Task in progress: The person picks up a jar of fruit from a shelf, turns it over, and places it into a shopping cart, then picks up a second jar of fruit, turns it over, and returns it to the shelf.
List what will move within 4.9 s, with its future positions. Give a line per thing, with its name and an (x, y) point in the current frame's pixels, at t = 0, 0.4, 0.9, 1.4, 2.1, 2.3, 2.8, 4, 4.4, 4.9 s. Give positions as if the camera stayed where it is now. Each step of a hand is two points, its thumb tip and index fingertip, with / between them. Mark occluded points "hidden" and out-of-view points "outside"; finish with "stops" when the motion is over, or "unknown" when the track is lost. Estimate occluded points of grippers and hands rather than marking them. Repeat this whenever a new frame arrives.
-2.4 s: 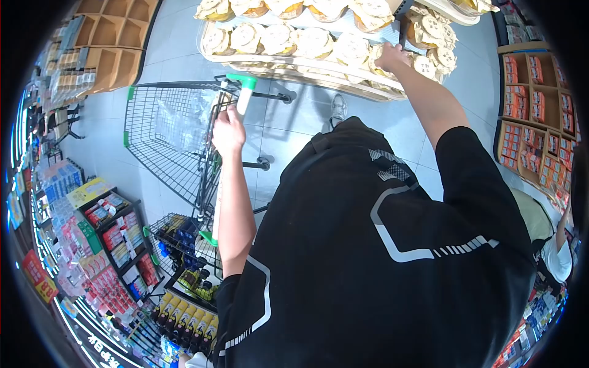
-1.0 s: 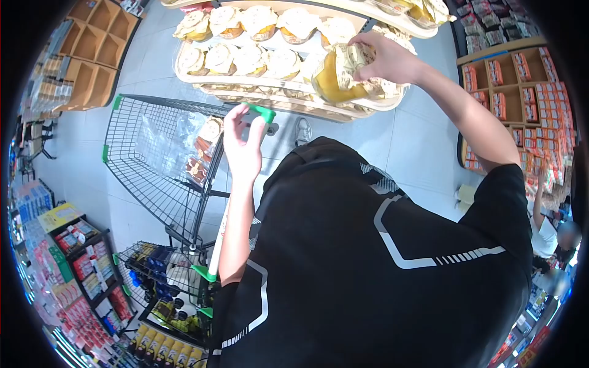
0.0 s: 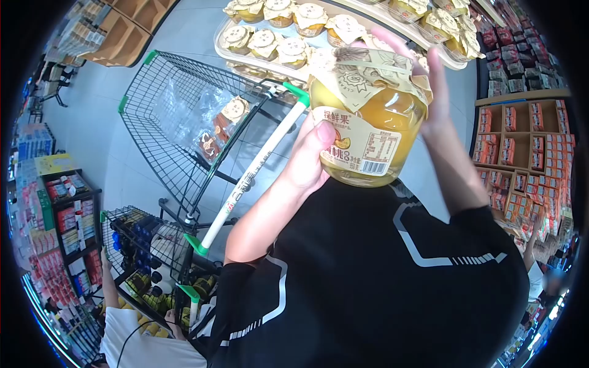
glass jar of yellow peaches with paper-covered lid: (366, 118) (365, 119) (414, 106) (448, 96) (456, 86) (457, 85) (459, 84) (431, 63) (420, 63) (426, 80)
left hand: (325, 127)/(352, 96) (336, 119)/(347, 104) (411, 107)/(397, 85) (441, 75)/(439, 79) (450, 74)/(444, 72) (452, 68)/(442, 64) (455, 69)/(443, 63) (417, 47)/(411, 44) (399, 45)/(399, 44) (408, 53)/(413, 56)
right hand: (435, 47)/(363, 38) (415, 89)/(371, 84) (451, 92)/(415, 75) (466, 88)/(447, 75) (467, 77)/(455, 64) (468, 76)/(454, 63) (471, 74)/(453, 61) (448, 54)/(425, 43) (445, 61)/(422, 45) (453, 84)/(430, 66)

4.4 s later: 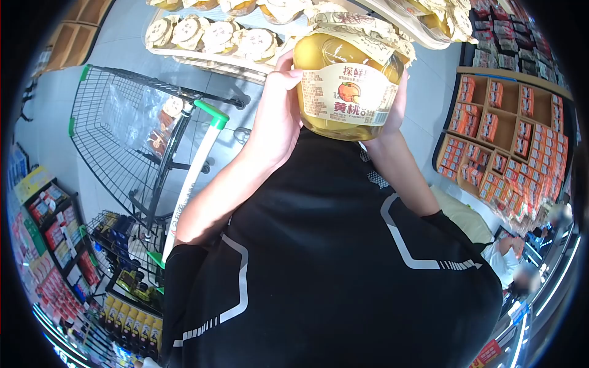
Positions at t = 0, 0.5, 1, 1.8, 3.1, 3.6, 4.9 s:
glass jar of yellow peaches with paper-covered lid: (350, 79) (359, 104) (384, 100) (360, 67) (357, 86) (389, 94) (416, 97)
left hand: (297, 68)/(316, 47) (315, 79)/(339, 66) (353, 77)/(363, 64) (349, 63)/(326, 42) (352, 75)/(325, 49) (397, 85)/(366, 59) (429, 98)/(396, 74)
right hand: (405, 64)/(362, 41) (411, 101)/(376, 71) (425, 96)/(394, 68) (404, 31)/(352, 25) (403, 74)/(363, 56) (429, 90)/(397, 67) (439, 84)/(416, 69)

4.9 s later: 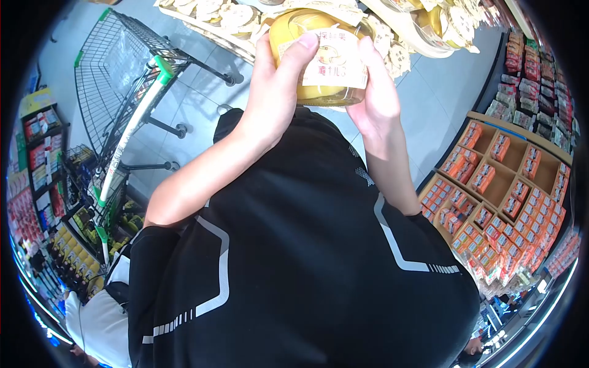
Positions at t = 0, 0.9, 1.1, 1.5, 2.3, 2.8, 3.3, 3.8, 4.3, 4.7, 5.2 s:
glass jar of yellow peaches with paper-covered lid: (321, 53) (351, 71) (347, 70) (345, 75) (319, 72) (299, 71) (341, 84) (295, 76) (178, 96) (178, 101) (197, 143)
left hand: (312, 38)/(297, 25) (313, 53)/(339, 39) (315, 55)/(336, 39) (309, 58)/(326, 42) (284, 61)/(301, 42) unknown
right hand: (364, 40)/(338, 25) (419, 55)/(377, 21) (416, 55)/(366, 23) (416, 67)/(378, 27) (376, 42)/(336, 23) (349, 32)/(307, 23) (392, 64)/(364, 42) (355, 49)/(314, 30) (228, 47)/(179, 52) (233, 66)/(195, 58) (260, 137)/(224, 107)

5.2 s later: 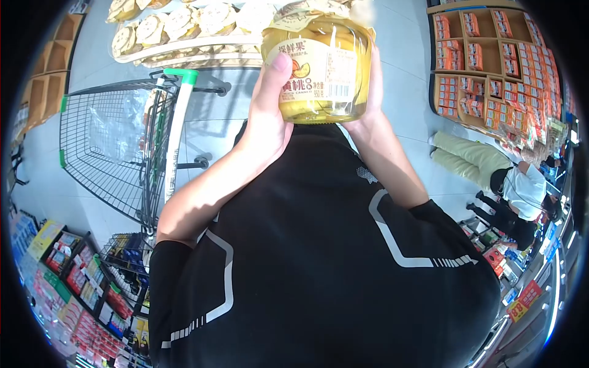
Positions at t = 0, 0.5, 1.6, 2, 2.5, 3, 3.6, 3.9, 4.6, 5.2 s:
glass jar of yellow peaches with paper-covered lid: (318, 63) (300, 78) (318, 80) (336, 86) (357, 67) (369, 41) (370, 29) (374, 30) (382, 31) (386, 22)
left hand: (273, 50)/(308, 46) (248, 79)/(283, 62) (266, 83)/(302, 62) (297, 90)/(318, 59) (340, 66)/(327, 37) (358, 34)/(342, 18) unknown
right hand: (369, 40)/(324, 29) (349, 42)/(304, 38) (371, 44)/(322, 33) (387, 51)/(341, 40) (399, 36)/(358, 22) (407, 14)/outside (415, 5)/outside (419, 8)/outside (423, 11)/outside (422, 3)/outside

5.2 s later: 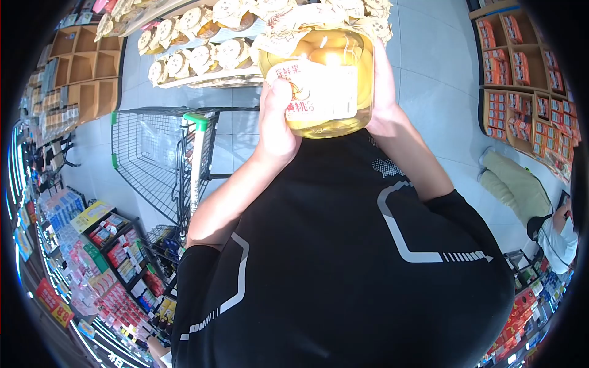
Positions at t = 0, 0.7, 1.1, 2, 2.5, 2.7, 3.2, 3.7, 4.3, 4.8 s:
glass jar of yellow peaches with paper-covered lid: (318, 75) (310, 64) (293, 93) (245, 160) (255, 154) (257, 147) (287, 108) (313, 52) (361, 25) (396, 26)
left hand: (268, 80)/(298, 59) (262, 70)/(291, 52) (243, 101)/(278, 78) (206, 158)/(247, 136) (202, 161)/(245, 134) (205, 154)/(247, 128) (237, 110)/(272, 92) (264, 49)/(299, 40) (319, 10)/(348, 11) (362, 3)/(384, 9)
right hand: (372, 26)/(322, 26) (360, 19)/(310, 24) (348, 49)/(303, 49) unknown

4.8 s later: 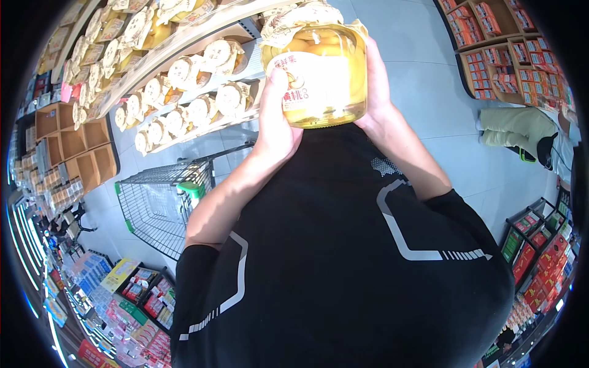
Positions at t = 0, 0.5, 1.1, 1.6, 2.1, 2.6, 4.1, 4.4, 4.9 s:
glass jar of yellow peaches with paper-covered lid: (317, 68) (313, 54) (274, 92) (255, 125) (248, 143) (249, 160) (243, 203) (280, 188) (384, 154)
left hand: (267, 69)/(299, 53) (264, 53)/(293, 42) (232, 103)/(260, 83) (212, 139)/(243, 115) (206, 156)/(234, 133) (207, 174)/(235, 151) (210, 225)/(227, 193) (244, 216)/(258, 180) (357, 177)/(365, 144)
right hand: (361, 30)/(318, 29) (352, 19)/(308, 21) (309, 45)/(267, 52) (290, 75)/(248, 90) (280, 97)/(249, 102) (277, 118)/(249, 121) (248, 160)/(229, 165) (293, 130)/(260, 140) (407, 101)/(371, 109)

